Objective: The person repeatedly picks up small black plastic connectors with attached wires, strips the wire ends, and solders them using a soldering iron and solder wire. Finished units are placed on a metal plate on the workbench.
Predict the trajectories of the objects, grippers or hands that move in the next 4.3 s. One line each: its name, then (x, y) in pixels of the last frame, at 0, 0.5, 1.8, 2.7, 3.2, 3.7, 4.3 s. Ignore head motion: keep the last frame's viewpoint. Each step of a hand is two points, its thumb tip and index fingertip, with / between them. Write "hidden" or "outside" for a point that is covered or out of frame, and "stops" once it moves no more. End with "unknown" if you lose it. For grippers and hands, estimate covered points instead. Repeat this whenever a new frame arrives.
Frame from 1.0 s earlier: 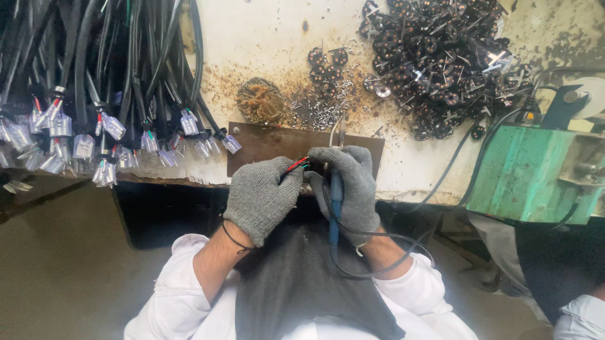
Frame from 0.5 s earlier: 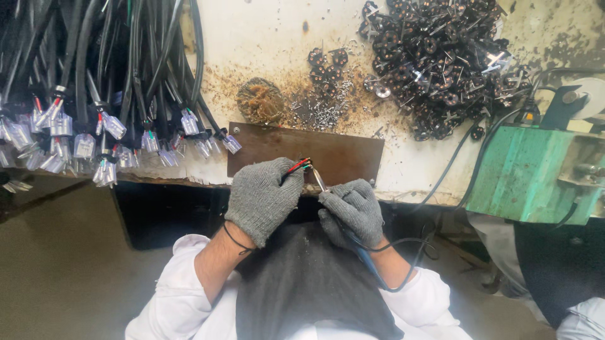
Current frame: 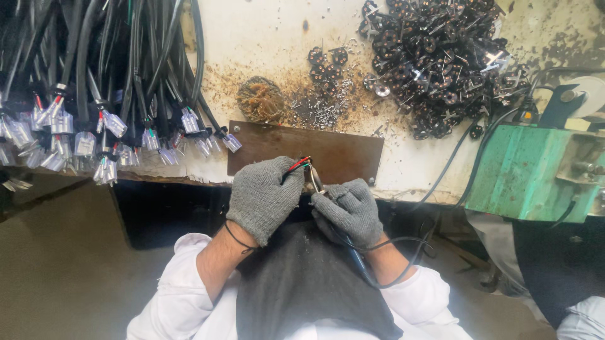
blue-handled soldering iron: (342, 231) (344, 231) (347, 226) (348, 225) (347, 224) (348, 224) (371, 202)
right hand: (315, 207)/(314, 199) (317, 209)/(316, 199) (322, 203)/(318, 189) (323, 204)/(320, 190) (322, 202)/(320, 187) (321, 202)/(319, 186) (342, 178)/(353, 166)

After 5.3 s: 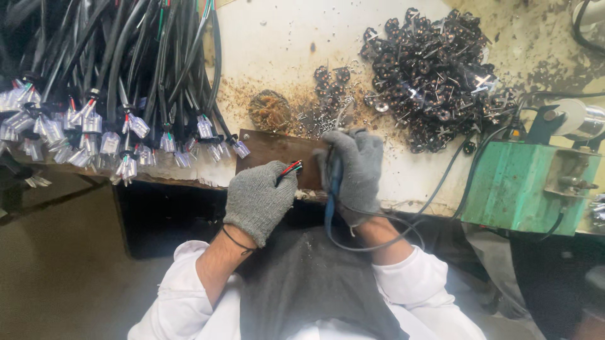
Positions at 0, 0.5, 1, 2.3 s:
blue-handled soldering iron: (337, 172) (334, 186) (336, 186) (349, 184)
left hand: (292, 173)/(286, 178) (296, 175)/(292, 175) (295, 176)/(291, 175) (279, 168)/(276, 164)
right hand: (323, 155)/(330, 139) (302, 175)/(318, 152) (304, 172)/(319, 155) (318, 164)/(331, 153)

